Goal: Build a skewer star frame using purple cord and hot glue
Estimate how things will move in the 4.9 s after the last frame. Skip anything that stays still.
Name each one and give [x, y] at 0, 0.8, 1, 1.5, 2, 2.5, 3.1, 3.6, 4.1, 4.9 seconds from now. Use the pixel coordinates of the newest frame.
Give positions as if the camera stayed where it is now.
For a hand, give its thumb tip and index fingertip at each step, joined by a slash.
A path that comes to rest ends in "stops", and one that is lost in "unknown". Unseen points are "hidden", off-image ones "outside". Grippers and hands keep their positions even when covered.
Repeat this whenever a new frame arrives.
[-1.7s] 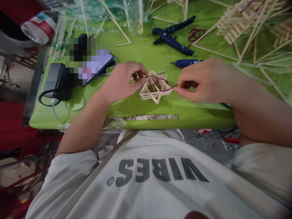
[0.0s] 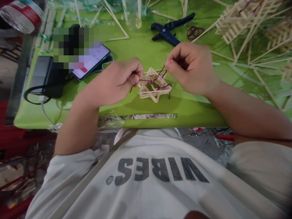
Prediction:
left hand: [139, 77]/[138, 82] [150, 78]/[142, 80] [146, 77]/[142, 80] [143, 83]/[143, 87] [144, 82]/[144, 86] [150, 78]/[147, 73] [151, 92]/[151, 87] [149, 86]/[149, 87] [150, 82]/[150, 83] [153, 81]/[152, 80]
right hand: [165, 62]/[169, 69] [166, 71]/[171, 75] [164, 63]/[173, 70] [170, 50]/[172, 60] [164, 52]/[169, 61] [175, 41]/[175, 54] [178, 41]/[177, 53] [169, 47]/[169, 56] [176, 41]/[175, 55] [174, 52]/[173, 62]

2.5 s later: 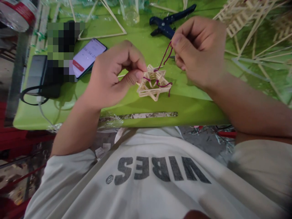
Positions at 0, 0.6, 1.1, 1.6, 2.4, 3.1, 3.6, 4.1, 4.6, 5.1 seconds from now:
left hand: [147, 76]/[144, 71] [149, 91]/[149, 85] [147, 85]/[147, 85] [148, 80]/[148, 81] [152, 78]/[151, 77] [149, 72]/[149, 72] [147, 77]/[146, 76] [150, 77]/[148, 77] [149, 78]/[148, 76] [158, 71]/[147, 69]
right hand: [173, 35]/[174, 49] [177, 34]/[176, 48] [167, 41]/[168, 52] [174, 35]/[174, 50] [172, 47]/[172, 58] [167, 69]/[169, 67] [167, 86]/[170, 84] [164, 89]/[172, 84] [159, 76]/[166, 74] [156, 74]/[164, 75]

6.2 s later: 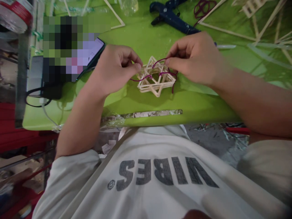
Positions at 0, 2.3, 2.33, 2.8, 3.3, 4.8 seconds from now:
blue hot glue gun: [215, 44] [202, 50] [202, 50] [202, 54] hidden [222, 19]
right hand: [163, 64]/[166, 66] [207, 72]/[215, 72] [205, 72]/[214, 72] [202, 69]/[206, 71] unknown

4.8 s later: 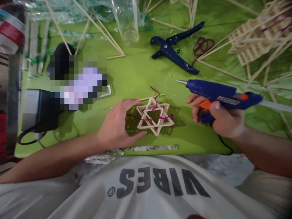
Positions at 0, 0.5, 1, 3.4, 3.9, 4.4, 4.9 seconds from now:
blue hot glue gun: [219, 96] [219, 112] [215, 116] hidden [211, 121] [211, 121] [211, 118]
left hand: [144, 130]/[139, 100] [145, 128]/[146, 106] [145, 128]/[147, 106] stops
right hand: [210, 102]/[193, 105] [207, 127]/[197, 123] [201, 131]/[197, 126] unknown

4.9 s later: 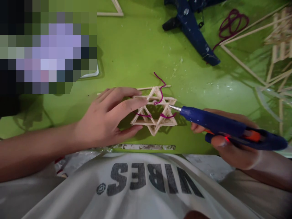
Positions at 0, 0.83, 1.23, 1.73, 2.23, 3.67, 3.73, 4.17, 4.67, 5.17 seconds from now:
blue hot glue gun: [229, 127] [228, 121] [228, 119] [225, 118] [221, 114] [231, 117] stops

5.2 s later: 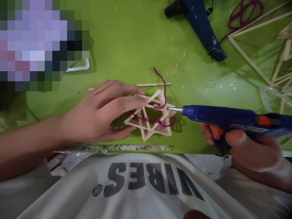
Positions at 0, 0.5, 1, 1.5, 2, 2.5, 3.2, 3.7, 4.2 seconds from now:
blue hot glue gun: [233, 120] [233, 120] [232, 120] [231, 120] [236, 124] [241, 123] [234, 123] [233, 120] [233, 120]
right hand: [221, 131]/[216, 134] [221, 131]/[216, 136] [223, 130]/[216, 137] [226, 129]/[215, 139] [240, 137]/[204, 129] [235, 135]/[206, 126] [231, 133]/[208, 135] [226, 131]/[210, 136] [224, 133]/[214, 137]

